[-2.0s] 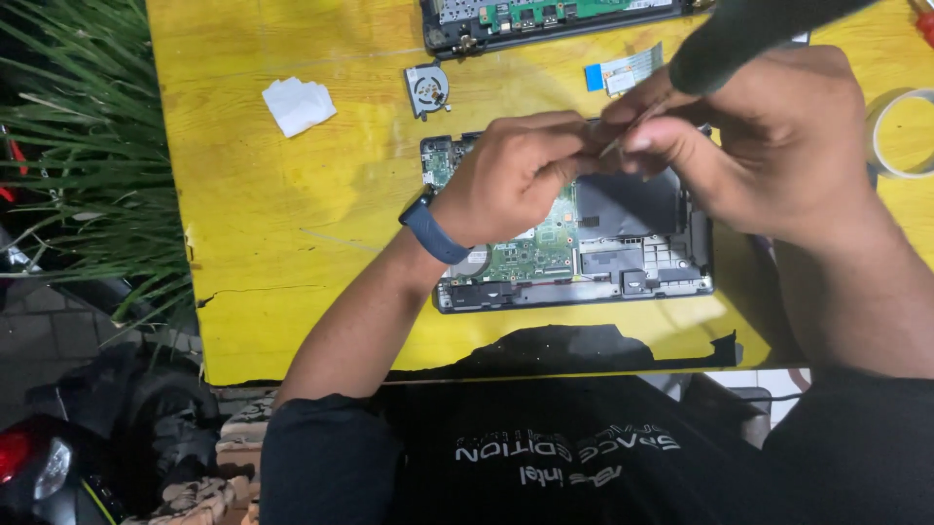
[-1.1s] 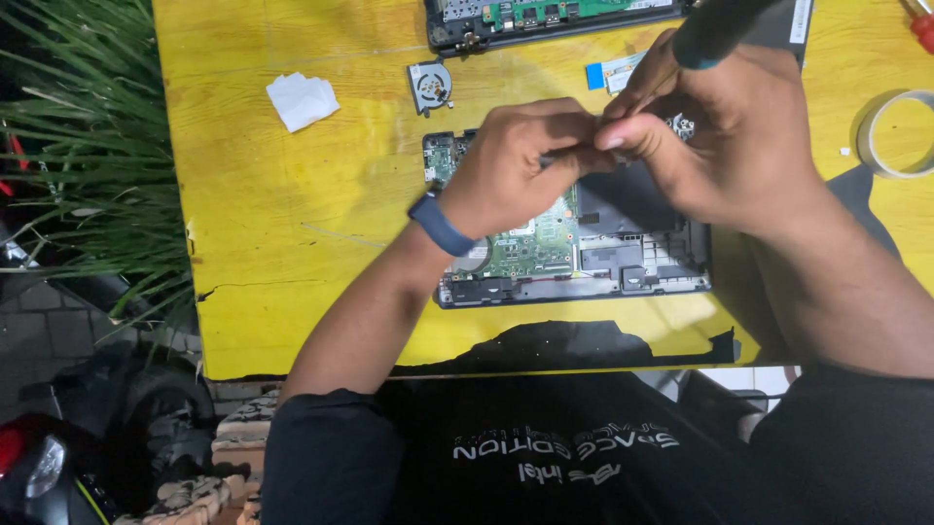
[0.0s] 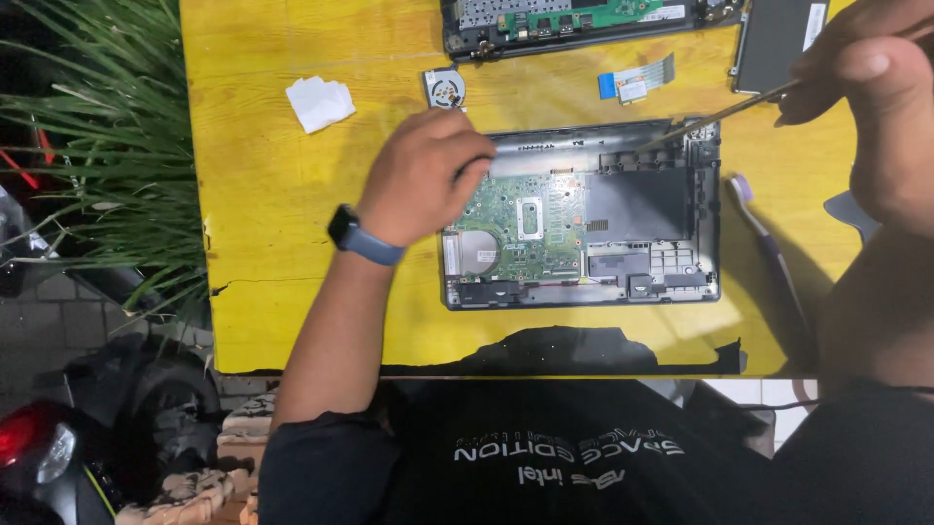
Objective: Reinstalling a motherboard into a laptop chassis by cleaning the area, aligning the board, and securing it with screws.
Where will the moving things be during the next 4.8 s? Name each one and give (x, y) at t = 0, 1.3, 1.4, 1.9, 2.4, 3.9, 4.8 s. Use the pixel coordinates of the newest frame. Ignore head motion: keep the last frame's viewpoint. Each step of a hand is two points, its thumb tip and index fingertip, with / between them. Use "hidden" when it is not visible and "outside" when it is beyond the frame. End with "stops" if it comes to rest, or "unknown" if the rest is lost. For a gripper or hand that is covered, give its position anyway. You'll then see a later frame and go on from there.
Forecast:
long screwdriver with teal and black handle: (773, 93) (672, 94) (670, 95) (662, 100) (652, 106) (453, 71) (471, 72)
tiny screw: hidden (485, 184) (484, 182) (484, 170) (482, 164) hidden hidden
left hand: (486, 158)/(490, 154) (479, 172)/(474, 164) (481, 175)/(475, 167) (480, 178)/(467, 171) (486, 173)/(474, 160) (471, 166)/(477, 170) (472, 154)/(488, 135)
right hand: (871, 37)/(800, 78) (706, 54)/(752, 47) (705, 58)/(754, 51) (724, 63)/(761, 57) (703, 71)/(735, 78) (437, 97)/(457, 81) (447, 131)/(459, 101)

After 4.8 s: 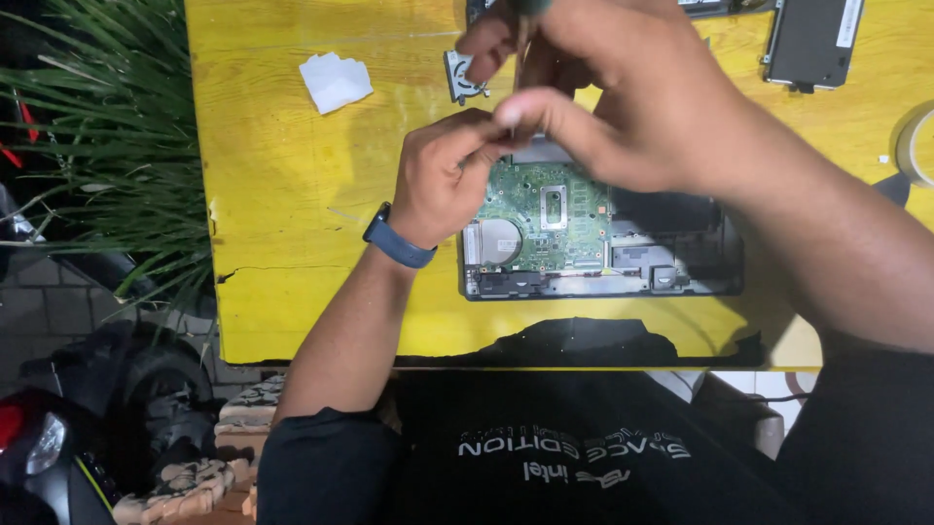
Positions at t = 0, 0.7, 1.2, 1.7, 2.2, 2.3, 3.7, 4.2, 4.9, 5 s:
long screwdriver with teal and black handle: (522, 51) (505, 34) (611, 75) (709, 69) (793, 64) (787, 70) (698, 120) (680, 122) (433, 42) (426, 43)
left hand: (498, 140)/(518, 121) (505, 128)/(515, 133) (506, 131)/(518, 120) (544, 136)/(543, 141) (527, 132)/(528, 156) (529, 129)/(528, 153) (466, 161)/(462, 151) (462, 149)/(459, 136) (469, 174)/(472, 179) (469, 169)/(473, 172)
right hand: (495, 115)/(505, 83) (478, 91)/(499, 85) (641, 10)/(629, 51) unknown

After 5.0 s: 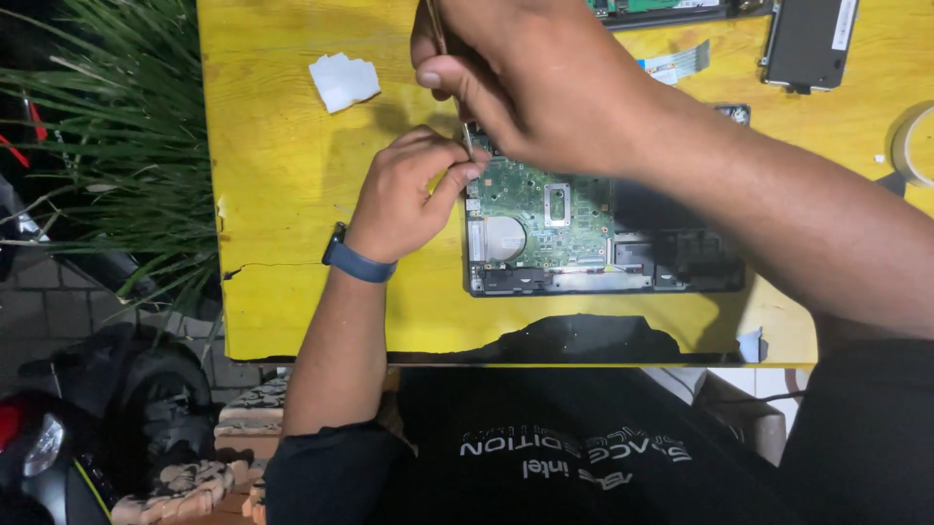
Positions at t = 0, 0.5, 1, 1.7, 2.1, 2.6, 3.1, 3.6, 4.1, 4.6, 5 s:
long screwdriver with teal and black handle: (439, 36) (440, 44) (444, 48) (483, 51) (486, 51) (522, 77) (542, 68) (558, 48) (516, 45) (497, 42) (477, 48)
left hand: (475, 165)/(479, 169) (470, 161)/(474, 165) (474, 163)/(473, 165) (481, 175)/(469, 168) (478, 166)/(472, 168) (465, 147)/(472, 155) (468, 150)/(471, 153) (469, 159)/(477, 168) (482, 167)/(494, 180) (477, 174)/(498, 175) (483, 170)/(493, 168)
right hand: (431, 58)/(440, 72) (428, 61)/(441, 78) (435, 70)/(446, 80) (464, 78)/(486, 85) (466, 81)/(487, 85) (529, 19)/(526, 47) outside/(558, 32) (536, 38)/(528, 62) (497, 79)/(494, 86) (481, 75)/(480, 85) (461, 81)/(468, 84)

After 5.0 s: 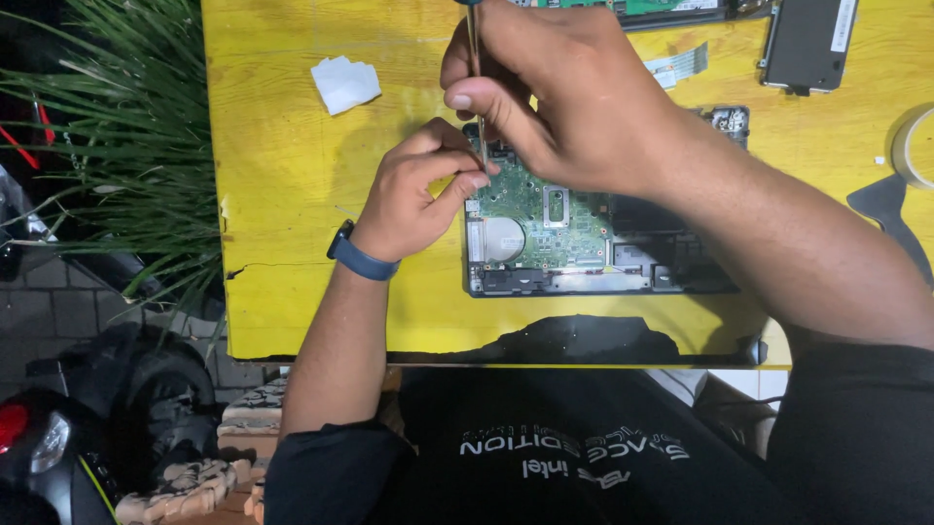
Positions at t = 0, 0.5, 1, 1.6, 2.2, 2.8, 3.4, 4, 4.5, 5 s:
long screwdriver with teal and black handle: (474, 51) (458, 44) (447, 52) (439, 67) (441, 72) (433, 77) (442, 76) (571, 82) (758, 31) (771, 37)
left hand: (483, 171)/(493, 170) (467, 160)/(478, 161) (466, 159)/(476, 164) (476, 162)/(464, 151) (472, 157)/(481, 158) (486, 158)/(472, 128) (460, 147)/(465, 152) (487, 152)/(495, 137) (534, 135)/(529, 160) (516, 139)/(540, 151)
right hand: (458, 84)/(466, 87) (444, 71)/(452, 79) (437, 88)/(442, 85) (415, 129)/(457, 108) (431, 120)/(428, 98) (408, 152)/(464, 115) (441, 139)/(448, 115) (586, 42)/(587, 62) outside/(863, 7) (912, 87)/(866, 44)

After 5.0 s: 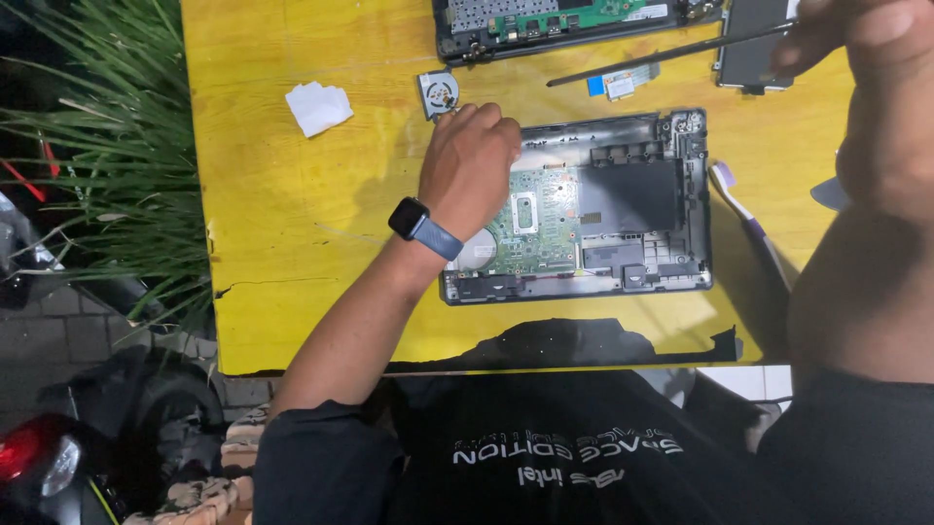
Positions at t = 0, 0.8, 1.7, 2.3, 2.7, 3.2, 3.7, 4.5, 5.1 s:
long screwdriver with teal and black handle: (700, 47) (608, 104) (574, 115) (393, 119) (379, 124) (368, 128) (374, 140) (359, 157) (356, 165)
left hand: (486, 152)/(510, 162) (430, 194)/(433, 189) (448, 207)/(446, 193) (438, 220)/(451, 217) (440, 217)/(450, 217) (439, 219)/(449, 218) (448, 215)/(451, 220) (431, 212)/(446, 215) (427, 214)/(434, 209)
right hand: (834, 87)/(787, 48) (629, 94)/(635, 84) (592, 101)/(593, 86) (389, 150)/(395, 151) (384, 163)/(395, 163) (377, 170)/(387, 170) (364, 198)/(366, 173) (374, 213)/(382, 202) (365, 218)/(388, 218)

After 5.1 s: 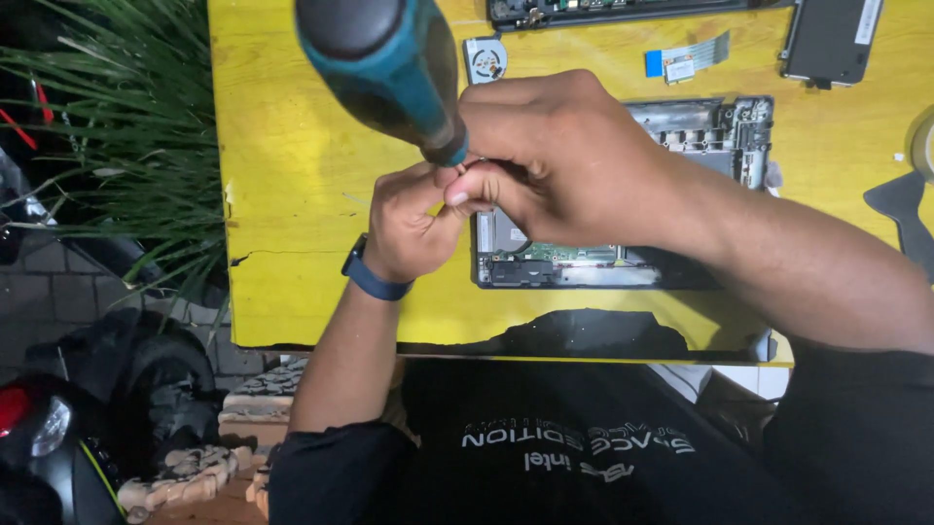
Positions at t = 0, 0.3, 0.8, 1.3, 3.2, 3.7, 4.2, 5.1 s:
long screwdriver with teal and black handle: (430, 124) (466, 111) (769, 52) (788, 46) (780, 37) (785, 41) (790, 45) (768, 70)
left hand: (469, 188)/(478, 184) (487, 189)/(487, 174) (532, 163)/(536, 159) (557, 123)/(554, 147) (545, 118)/(546, 123) (541, 115)/(546, 115) (555, 121)/(553, 134) (541, 165)/(535, 150)
right hand: (437, 185)/(455, 187) (459, 170)/(469, 167) outside/(835, 43) outside/(871, 37) (909, 49)/(885, 38) unknown

